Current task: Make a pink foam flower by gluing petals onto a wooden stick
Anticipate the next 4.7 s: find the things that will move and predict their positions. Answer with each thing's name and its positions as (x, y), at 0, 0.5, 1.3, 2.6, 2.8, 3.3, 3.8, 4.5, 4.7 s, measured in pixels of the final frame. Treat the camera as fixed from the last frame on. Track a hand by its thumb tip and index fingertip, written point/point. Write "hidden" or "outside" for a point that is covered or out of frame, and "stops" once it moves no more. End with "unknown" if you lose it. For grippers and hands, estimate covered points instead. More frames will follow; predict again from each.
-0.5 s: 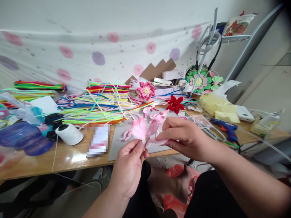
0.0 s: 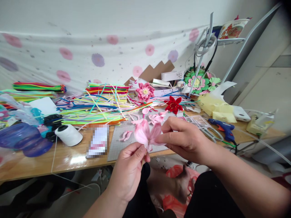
pink flower on wooden stick: (145, 134) (142, 132) (146, 139) (102, 139) (117, 136) (135, 129) (139, 131) (144, 133) (144, 134)
blue hot glue gun: (224, 129) (224, 129) (224, 129) (224, 129) (224, 129) (224, 129) (218, 135) (197, 157) (197, 160)
pink foam petal: (128, 136) (128, 136) (128, 136) (134, 140) (144, 139) (152, 139) stops
left hand: (147, 146)/(148, 149) (143, 143)/(141, 145) (145, 148)/(148, 150) (106, 148)/(104, 150) (122, 144)/(120, 144) (140, 137)/(138, 136) (144, 141)/(141, 141) (145, 145)/(144, 143) (145, 145)/(144, 145)
right hand: (164, 140)/(159, 146) (164, 128)/(164, 118) (149, 152)/(156, 153) (138, 138)/(136, 139) (152, 137)/(149, 135) (232, 127)/(235, 133) unknown

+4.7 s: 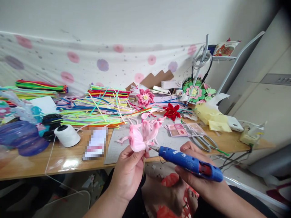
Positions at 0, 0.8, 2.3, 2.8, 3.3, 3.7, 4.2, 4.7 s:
pink flower on wooden stick: (143, 137) (143, 137) (141, 135) (122, 134) (105, 133) (96, 137) (108, 135) (133, 134)
blue hot glue gun: (191, 163) (191, 165) (194, 164) (230, 134) (219, 137) stops
pink foam petal: (122, 140) (122, 140) (122, 140) (122, 140) (122, 140) (124, 140) (138, 134) (154, 146)
right hand: (177, 166)/(182, 171) (178, 167)/(182, 171) (183, 166)/(184, 166) (221, 134)/(220, 134) (217, 128)/(221, 131) (134, 145)/(125, 139) (141, 137)/(138, 134) (155, 154)/(157, 150)

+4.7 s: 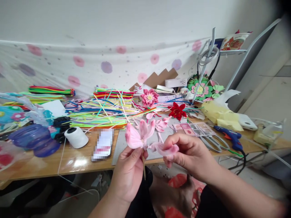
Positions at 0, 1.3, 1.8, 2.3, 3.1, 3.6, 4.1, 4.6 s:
pink flower on wooden stick: (140, 136) (147, 143) (149, 148) (151, 151) (159, 158) (158, 153) (150, 150) (144, 147)
pink foam petal: (165, 149) (161, 154) (162, 162) (165, 164) hidden hidden hidden hidden
left hand: (142, 146)/(142, 146) (147, 152)/(147, 156) unknown
right hand: (165, 157)/(167, 153) (164, 159)/(157, 159) (167, 159)/(157, 160) (167, 163)/(159, 163) (160, 158)/(161, 155) (160, 147)/(162, 150) (161, 143)/(157, 144) (143, 155)/(143, 151)

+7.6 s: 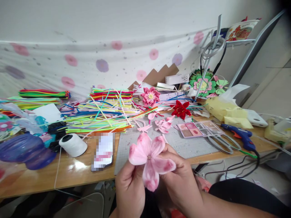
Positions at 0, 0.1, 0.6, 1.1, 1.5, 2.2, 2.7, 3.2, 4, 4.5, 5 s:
pink flower on wooden stick: (150, 159) (150, 160) (152, 158) (155, 155) (154, 151) (143, 143) (159, 157) (157, 152) (150, 144) (146, 145) (154, 147)
blue hot glue gun: (241, 136) (241, 136) (241, 136) (241, 136) (241, 136) (241, 136) (241, 136) (241, 136) (246, 136) (259, 132) (270, 177)
left hand: (148, 164)/(146, 156) (149, 167)/(147, 160) (151, 162)/(150, 153) (149, 162)/(151, 165) (149, 156)/(150, 150) (147, 150)/(145, 147) (163, 163)/(160, 160) (162, 161)/(157, 148) (159, 154)/(155, 150) (153, 155)/(150, 155) (158, 158)/(153, 159)
right hand: (151, 166)/(152, 168) (152, 169)/(152, 169) (154, 165)/(154, 164) (159, 159)/(156, 171) (157, 156)/(157, 168) (166, 145)/(162, 143) (169, 160)/(167, 168) (167, 159)/(166, 164) (243, 129)/(247, 137) (248, 130)/(256, 135) (238, 186)/(220, 169)

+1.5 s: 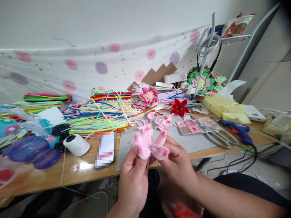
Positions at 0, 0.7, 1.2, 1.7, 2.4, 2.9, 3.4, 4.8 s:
pink flower on wooden stick: (151, 147) (141, 140) (155, 151) (153, 147) (147, 140) (144, 141) (150, 143) (147, 145)
blue hot glue gun: (238, 131) (238, 131) (238, 131) (238, 131) (241, 131) (253, 125) (244, 159) (211, 191)
left hand: (146, 151)/(147, 146) (145, 146)/(143, 144) (159, 156)/(156, 154) (157, 155)/(153, 144) (155, 149)/(153, 146) (150, 150)/(147, 151) (154, 152)/(150, 154) (154, 156)/(148, 153)
right hand: (153, 150)/(154, 162) (162, 141)/(159, 140) (164, 154)/(162, 161) (162, 153)/(162, 158) (239, 124)/(244, 131) (245, 125)/(252, 129) (226, 174)/(212, 161) (190, 180)/(199, 188)

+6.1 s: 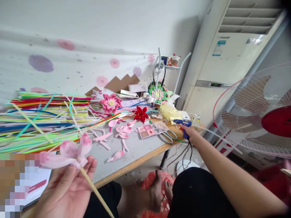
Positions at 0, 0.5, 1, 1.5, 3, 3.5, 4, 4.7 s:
pink flower on wooden stick: (72, 155) (63, 159) (72, 159) (92, 157) (91, 191) (95, 192) (92, 157) (108, 161)
blue hot glue gun: (184, 126) (180, 128) (176, 130) stops
pink foam petal: (116, 156) (116, 156) (113, 155) (105, 160) hidden hidden hidden hidden
left hand: (73, 164)/(71, 168) (69, 166)/(65, 170) (72, 171)/(70, 174) (94, 167)/(89, 171) unknown
right hand: (178, 125)/(178, 126) (159, 127)/(158, 127) (113, 158)/(114, 158) (108, 164)/(108, 169) (94, 198)/(100, 187) (97, 204)/(104, 202) (103, 173)/(106, 167) (113, 170)/(107, 172)

